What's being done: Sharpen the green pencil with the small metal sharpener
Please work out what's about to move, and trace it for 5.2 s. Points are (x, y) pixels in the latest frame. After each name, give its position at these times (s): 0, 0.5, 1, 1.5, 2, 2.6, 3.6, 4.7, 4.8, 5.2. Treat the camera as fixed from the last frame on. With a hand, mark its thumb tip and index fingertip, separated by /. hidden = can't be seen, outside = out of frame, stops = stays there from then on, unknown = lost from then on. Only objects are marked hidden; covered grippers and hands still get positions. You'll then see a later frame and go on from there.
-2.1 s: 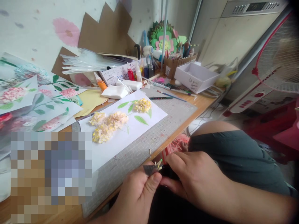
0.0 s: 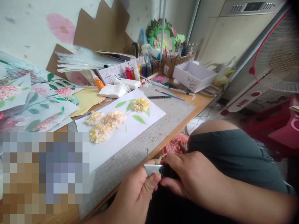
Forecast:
left hand: (158, 174)/(155, 191) (157, 172)/(158, 183) (159, 171)/(160, 184) (155, 169)/(153, 184) (157, 170)/(158, 179) (157, 171)/(160, 176) (158, 175)/(160, 176) (157, 170)/(158, 178) (155, 169)/(156, 178) (156, 167)/(157, 179)
right hand: (160, 182)/(164, 168) (160, 181)/(167, 170) (160, 181)/(170, 171) (161, 177)/(166, 167) (159, 179)/(167, 169) (159, 180)/(162, 166) (159, 180)/(163, 169) (158, 179)/(164, 168) (159, 178)/(165, 168) (159, 176)/(168, 170)

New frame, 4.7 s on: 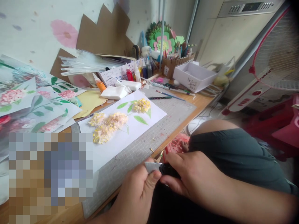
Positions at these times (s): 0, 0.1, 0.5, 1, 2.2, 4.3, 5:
left hand: (159, 170)/(160, 177) (157, 168)/(158, 178) (158, 166)/(159, 178) (161, 173)/(160, 187) (161, 170)/(162, 184) unknown
right hand: (160, 178)/(166, 167) (161, 178)/(167, 167) (161, 175)/(170, 169) (161, 179)/(167, 170) (163, 178)/(172, 171) (162, 178)/(167, 167) (161, 176)/(170, 167)

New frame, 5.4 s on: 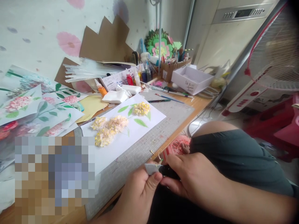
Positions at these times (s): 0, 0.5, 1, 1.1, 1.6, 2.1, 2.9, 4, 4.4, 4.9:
green pencil: (157, 164) (157, 165) (156, 163) (156, 163) (161, 160) (159, 165) (163, 160) (159, 161) (161, 163) (158, 163)
left hand: (162, 170)/(164, 180) (162, 170)/(160, 190) (158, 169)/(153, 189) (158, 168)/(154, 188) (161, 169)/(155, 192) (161, 172)/(156, 190) (162, 170)/(159, 189) (160, 171)/(159, 180) (161, 171)/(162, 182) (158, 170)/(154, 185)
right hand: (161, 180)/(166, 167) (161, 180)/(171, 171) (163, 175)/(170, 166) (163, 174)/(172, 167) (163, 180)/(172, 170) (162, 181)/(172, 170) (163, 181)/(168, 166) (164, 177)/(173, 169) (163, 181)/(167, 167) (163, 177)/(171, 168)

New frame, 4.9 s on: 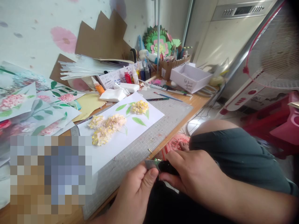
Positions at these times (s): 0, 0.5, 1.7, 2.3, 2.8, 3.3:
green pencil: (156, 162) (157, 160) (155, 162) (155, 161) (174, 195) (141, 169)
black-handled utility knife: (164, 166) (163, 164) (165, 165) (190, 110) (181, 99) (197, 127)
left hand: (156, 168)/(152, 184) (157, 167)/(157, 178) (156, 168)/(152, 186) (158, 163)/(159, 173) (180, 201)/(180, 199) (126, 152)/(133, 153)
right hand: (161, 175)/(169, 166) (160, 177)/(164, 163) (161, 176)/(168, 164) (184, 118)/(188, 110) (183, 102)/(181, 95) (170, 170)/(158, 168)

